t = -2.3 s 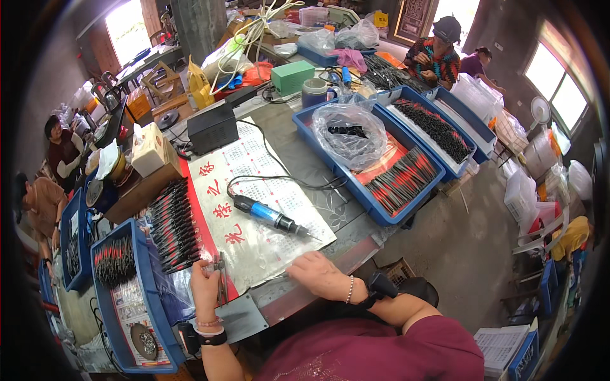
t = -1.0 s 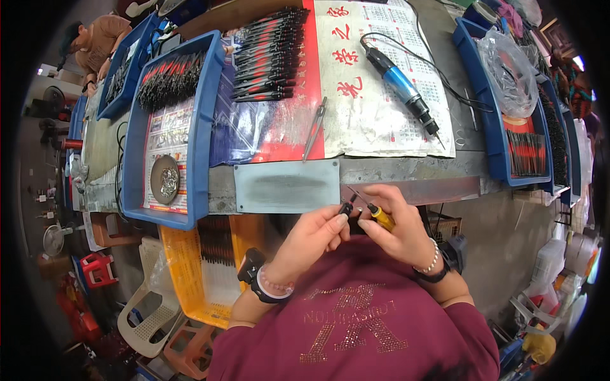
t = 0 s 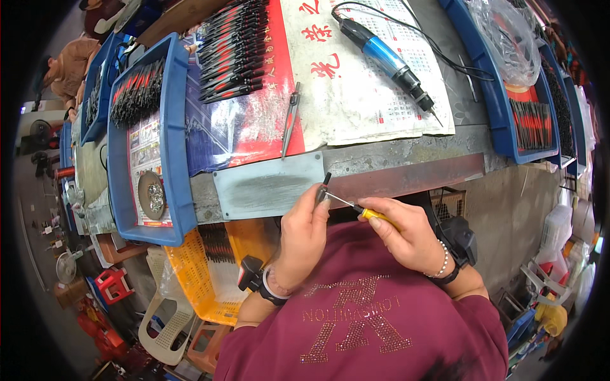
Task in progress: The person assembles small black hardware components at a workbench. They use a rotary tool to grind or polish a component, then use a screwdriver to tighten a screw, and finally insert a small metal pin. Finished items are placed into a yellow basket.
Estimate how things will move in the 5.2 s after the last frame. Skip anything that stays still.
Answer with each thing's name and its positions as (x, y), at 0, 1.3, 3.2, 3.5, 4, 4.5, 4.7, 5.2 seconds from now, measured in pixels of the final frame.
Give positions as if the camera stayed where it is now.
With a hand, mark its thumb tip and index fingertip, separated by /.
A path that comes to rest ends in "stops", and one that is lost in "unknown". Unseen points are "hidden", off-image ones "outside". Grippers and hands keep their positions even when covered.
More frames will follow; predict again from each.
black and red drawing compass: (320, 194) (309, 195) (324, 204) (337, 208) (342, 223) (340, 226) stops
yellow-handled screwdriver: (364, 211) (349, 207) (367, 156) (378, 154) stops
left hand: (325, 201)/(322, 183) (316, 200)/(325, 192) (322, 211)/(327, 198) (333, 223)/(333, 213) (333, 228)/(338, 217) (332, 233)/(336, 220) (331, 233)/(336, 222) (333, 235)/(338, 226)
right hand: (370, 225)/(365, 203) (363, 224)/(354, 205) (379, 175)/(362, 162) (327, 236)/(331, 240) (329, 246)/(340, 258) (326, 249)/(336, 261) (327, 251)/(336, 261) (331, 253)/(338, 262)

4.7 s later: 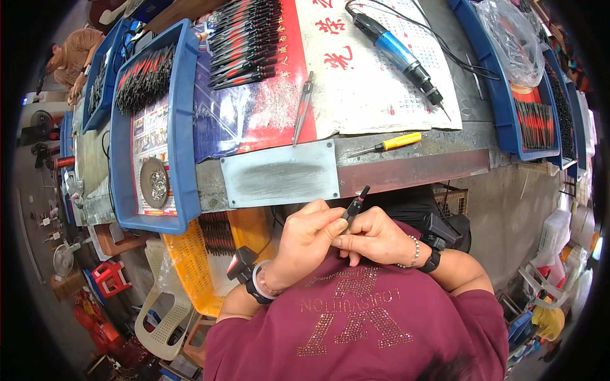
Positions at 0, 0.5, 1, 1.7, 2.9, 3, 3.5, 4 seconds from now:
black and red drawing compass: (349, 215) (351, 218) (343, 226) (329, 250) (326, 242) (325, 242) (313, 251) (229, 275)
left hand: (341, 223)/(346, 211) (343, 224)/(348, 216) (342, 218)/(361, 214) (334, 221)/(354, 241) (322, 213)/(345, 234) (322, 213)/(345, 234) (303, 226)/(325, 223) (236, 265)/(229, 258)
right hand: (336, 241)/(345, 251) (341, 243)/(347, 253) (340, 246)/(346, 255) (356, 207)/(350, 217) (339, 194)/(339, 208) (338, 194)/(339, 208) (327, 200)/(325, 213) (277, 222)/(271, 224)

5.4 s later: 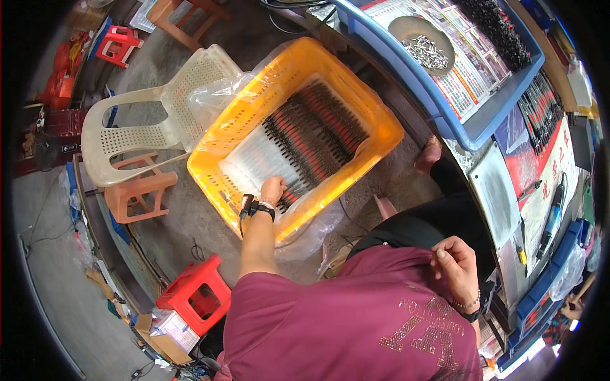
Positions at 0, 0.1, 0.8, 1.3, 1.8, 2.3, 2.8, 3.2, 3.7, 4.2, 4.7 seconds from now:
black and red drawing compass: (529, 190) (529, 190) (529, 190) (529, 190) (525, 178) (511, 257) (504, 272) (502, 273) (501, 253) (508, 248) (507, 250)
yellow-handled screwdriver: (521, 253) (521, 253) (521, 253) (514, 250) (522, 281) (529, 263) (523, 267) (521, 266) (512, 284) stops
left hand: (286, 188)/(282, 186) (285, 188)/(283, 186) (292, 163)/(292, 161) (510, 207)/(513, 201) (520, 182)/(528, 169) (508, 266)/(506, 264) (509, 258)/(503, 278) (507, 259)/(502, 276) (502, 253)/(500, 255) (509, 252)/(506, 252) (509, 254)/(506, 254)
right hand: (440, 250)/(436, 252) (439, 250)/(435, 253) (466, 255)/(466, 251) (512, 261)/(515, 252) (516, 277)/(519, 271) (523, 260)/(520, 249) (517, 262)/(512, 260) (516, 259)/(510, 260) (497, 287)/(518, 271) (502, 291)/(519, 281) (503, 290)/(519, 280)

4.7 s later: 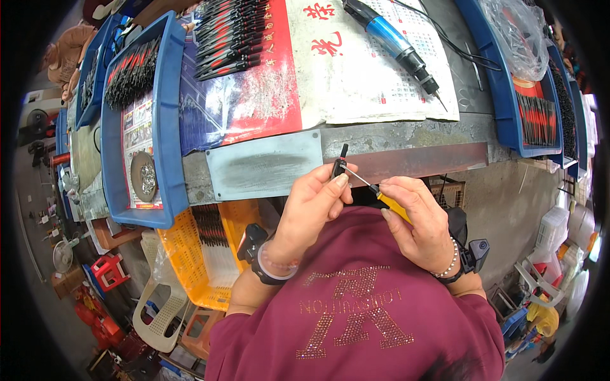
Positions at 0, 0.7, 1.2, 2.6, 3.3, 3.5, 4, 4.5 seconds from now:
black and red drawing compass: (337, 174) (338, 172) (342, 171) (325, 167) (330, 171) (331, 171) (330, 184) (339, 199)
yellow-handled screwdriver: (384, 197) (371, 190) (382, 191) (369, 187) (371, 186) (384, 193) (380, 138) (380, 127)
left hand: (342, 176)/(355, 169) (341, 178)/(341, 164) (342, 176)/(340, 164) (333, 173)/(339, 169) (335, 176)/(336, 171) (336, 176)/(335, 168) (333, 185)/(343, 172) (332, 208)/(336, 196)
right hand: (388, 210)/(387, 187) (383, 210)/(376, 188) (389, 199)/(378, 187) (379, 201)/(373, 180) (379, 198)/(377, 182) (380, 191)/(374, 181) (389, 153)/(380, 135) (325, 231)/(332, 234)

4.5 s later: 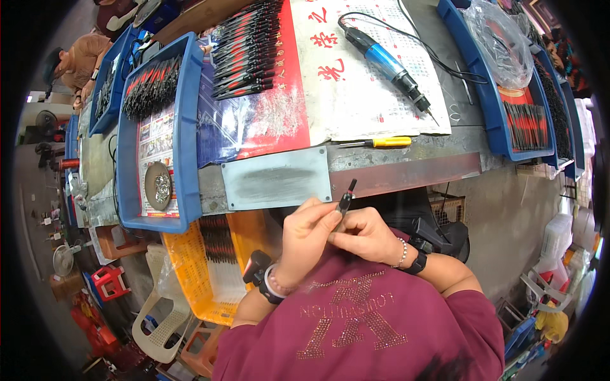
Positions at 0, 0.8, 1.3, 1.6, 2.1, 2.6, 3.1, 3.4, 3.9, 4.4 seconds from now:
black and red drawing compass: (343, 208) (348, 217) (346, 222) (344, 221) (337, 223) (319, 229) (306, 210) (325, 209) (317, 223) (321, 234)
left hand: (337, 216)/(340, 206) (341, 226)/(345, 216) (341, 228)/(344, 220) (340, 223)/(343, 215) (329, 226)/(333, 219) (318, 212)/(344, 213) (301, 212)/(316, 208) (329, 217)/(330, 213) (313, 200)/(333, 217) (317, 209)/(335, 229)
right hand: (331, 237)/(337, 241) (334, 245)/(343, 255) (336, 250)/(343, 258) (334, 240)/(340, 251) (325, 244)/(333, 256) (323, 232)/(328, 246) (335, 192)/(330, 187) (333, 186)/(329, 188) (325, 182)/(328, 194) (330, 191)/(331, 204)

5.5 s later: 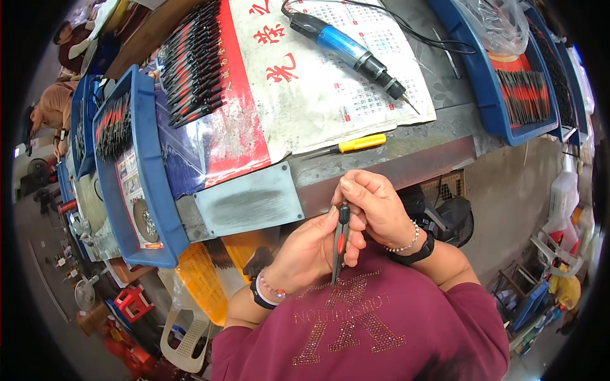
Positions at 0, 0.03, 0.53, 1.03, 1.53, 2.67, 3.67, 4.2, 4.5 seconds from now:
black and red drawing compass: (340, 240) (339, 240) (321, 246) (300, 256) (298, 257) (308, 258) (300, 259) (292, 269) (308, 251)
left hand: (327, 208)/(359, 221) (326, 208)/(357, 222) (309, 212)/(340, 227) (286, 224)/(316, 237) (294, 221)/(321, 245) (303, 223)/(331, 249) (290, 229)/(318, 245) (297, 240)/(318, 253) (311, 248)/(329, 251)
right hand: (345, 180)/(338, 200) (344, 181)/(338, 200) (320, 185)/(318, 205) (291, 198)/(294, 214) (314, 204)/(309, 219) (322, 206)/(319, 221) (299, 203)/(300, 220) (299, 222)/(300, 234) (315, 213)/(311, 228)

